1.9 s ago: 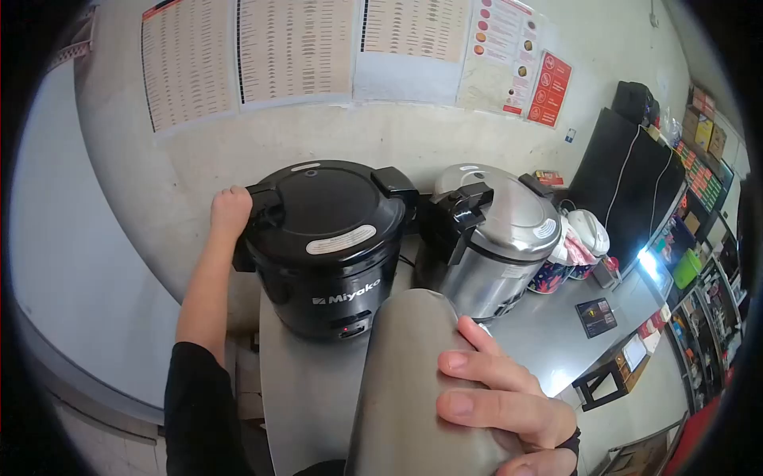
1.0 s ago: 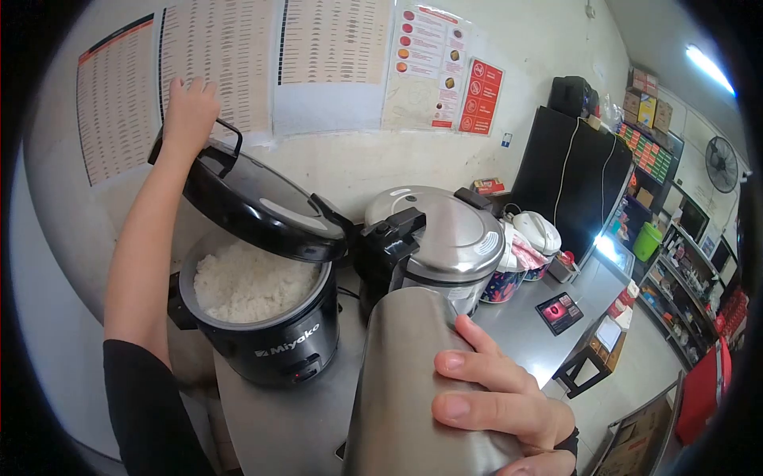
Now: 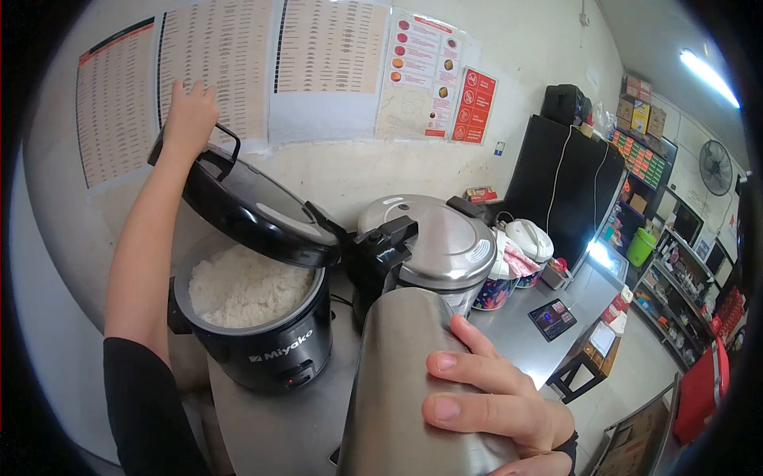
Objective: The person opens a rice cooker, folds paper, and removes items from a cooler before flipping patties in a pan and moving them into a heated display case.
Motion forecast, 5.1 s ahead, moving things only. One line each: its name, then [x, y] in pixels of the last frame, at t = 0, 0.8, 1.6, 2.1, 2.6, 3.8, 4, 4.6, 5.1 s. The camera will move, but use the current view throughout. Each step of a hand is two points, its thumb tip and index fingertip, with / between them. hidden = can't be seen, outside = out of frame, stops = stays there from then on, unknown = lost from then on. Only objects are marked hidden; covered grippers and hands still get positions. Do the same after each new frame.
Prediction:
stainless steel tumbler: [415, 384] [406, 373] [343, 388] [335, 399] stops
black rice cooker lid: [256, 205] [260, 201] [241, 230] [252, 269] stops
silver rice cooker lid: [427, 240] [427, 240] [427, 240] [427, 240] [427, 240] [437, 210] [435, 220] [433, 240] [431, 241]
blue plastic rice scoop: hidden hidden [441, 397] [441, 397] [441, 397] [441, 397] [441, 397] [435, 399] [488, 351]
left hand: [203, 113]/[204, 112] [212, 106]/[213, 104] [180, 155]/[181, 146] [170, 257]/[169, 244] [168, 261]/[167, 246] [456, 136]/[430, 138] [444, 148]/[423, 151] [412, 224]/[406, 217] [422, 438]/[397, 434]
right hand: [435, 445]/[418, 396] [419, 472]/[464, 426] [324, 408]/[342, 367] [325, 414]/[341, 379] [354, 453]/[379, 420] [509, 367]/[506, 355] [500, 370]/[497, 361] [459, 411]/[451, 387] [503, 362]/[506, 339]

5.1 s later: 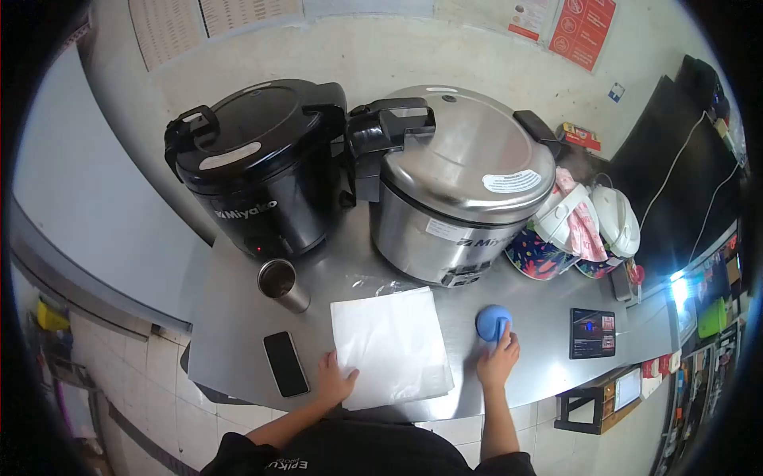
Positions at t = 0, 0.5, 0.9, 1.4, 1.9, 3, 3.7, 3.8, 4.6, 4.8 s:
white paper sheets: [390, 347] [388, 349] [366, 359] [373, 360] [362, 375] [399, 397] [405, 415] [392, 403] [452, 449] [427, 439]
clear plastic bag: [379, 287] [379, 287] [379, 287] [379, 287] [379, 287] [379, 287] [379, 287] [379, 287] [379, 287] [393, 335]
left hand: [354, 373]/[334, 354] [356, 360]/[346, 346] [364, 363]/[358, 353] [369, 365]/[372, 356] [368, 371]/[380, 375] [356, 364]/[361, 341] [328, 386]/[413, 362] [385, 370]/[396, 357] [383, 388]/[386, 373] [389, 368]/[389, 365]
right hand: [492, 350]/[511, 326] [427, 368]/[439, 356] [388, 369]/[409, 355] [388, 390]/[399, 372] [361, 408]/[393, 387] [416, 426]/[421, 418] [415, 444]/[423, 439] [394, 450]/[400, 441] [458, 461]/[462, 446] [435, 447]/[432, 433]

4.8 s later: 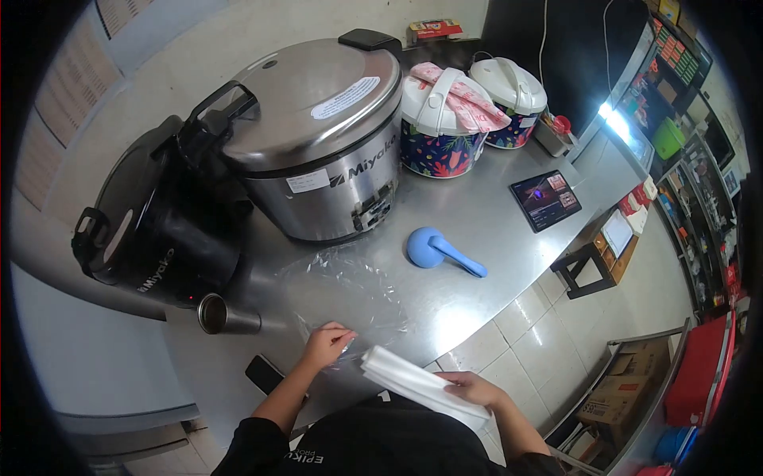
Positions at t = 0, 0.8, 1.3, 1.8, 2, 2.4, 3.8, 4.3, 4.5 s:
white paper sheets: [423, 388] [335, 317] hidden hidden hidden hidden hidden hidden hidden
clear plastic bag: [343, 303] [383, 320] hidden hidden hidden hidden hidden hidden hidden

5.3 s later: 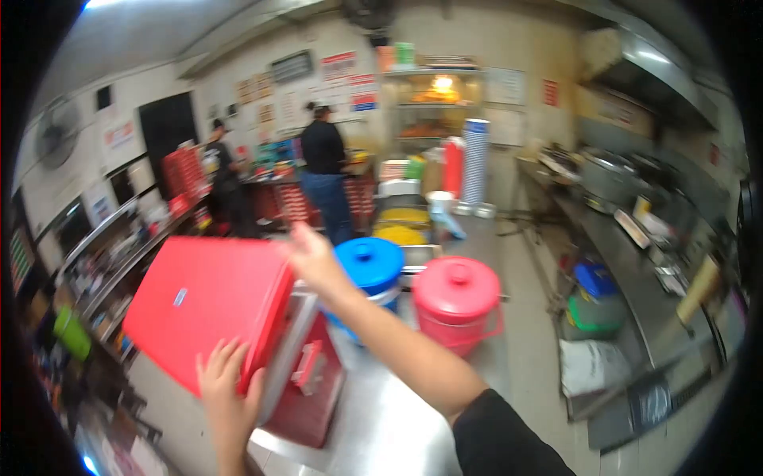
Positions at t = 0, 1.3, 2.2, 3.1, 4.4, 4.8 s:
left hand: [262, 377]/[247, 348] [679, 290]/[686, 292] [596, 171]/[599, 167] [526, 124]/[528, 123] [515, 102]/[516, 98] [516, 102]/[517, 98]
right hand: [280, 252]/[292, 227] [574, 269]/[565, 268] [536, 184]/[534, 182] [516, 129]/[514, 128] [530, 100]/[527, 97] [531, 100]/[528, 97]

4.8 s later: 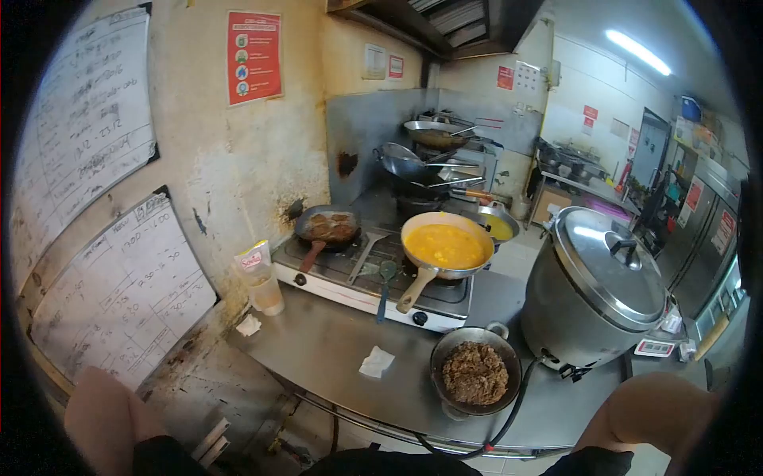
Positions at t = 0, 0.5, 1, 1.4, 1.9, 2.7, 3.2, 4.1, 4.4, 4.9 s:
gray slotted spatula: [365, 253] [365, 253] [365, 253] [365, 253] [365, 253] [371, 233] [323, 207] [334, 198] [344, 205] [338, 206]

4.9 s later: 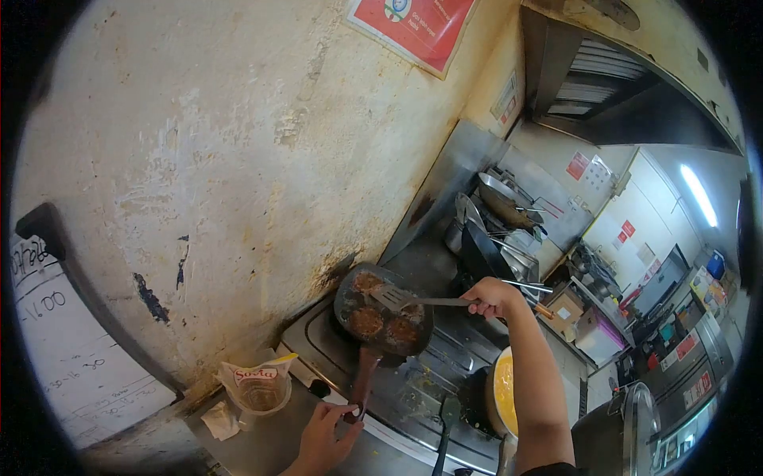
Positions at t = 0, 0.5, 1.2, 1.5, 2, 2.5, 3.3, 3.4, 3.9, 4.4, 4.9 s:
gray slotted spatula: [420, 301] [414, 277] [418, 303] [416, 299] [412, 280] [408, 258] [450, 305] [447, 311] [441, 306] [438, 288] [430, 291]
browned meat patty: [408, 309] [408, 309] [408, 309] [408, 309] [408, 309] [408, 309] [408, 309] [408, 309] [389, 288] [376, 280] [381, 289]
left hand: [364, 429]/[356, 409] [360, 427]/[352, 408] [358, 422]/[352, 413] [358, 424]/[353, 415] [357, 424]/[351, 420] [354, 425]/[348, 419] [355, 426]/[347, 416] [356, 425]/[348, 416] [338, 416]/[335, 414] [351, 405]/[357, 411] [351, 408]/[351, 409]
right hand: [465, 296]/[461, 302] [464, 278]/[462, 283] [460, 301]/[455, 306] [464, 297]/[458, 303] [464, 277]/[459, 282] [449, 275]/[445, 267] [484, 308]/[486, 306] [486, 317]/[489, 313] [481, 315]/[472, 314] [476, 298]/[466, 297] [457, 308]/[444, 290]

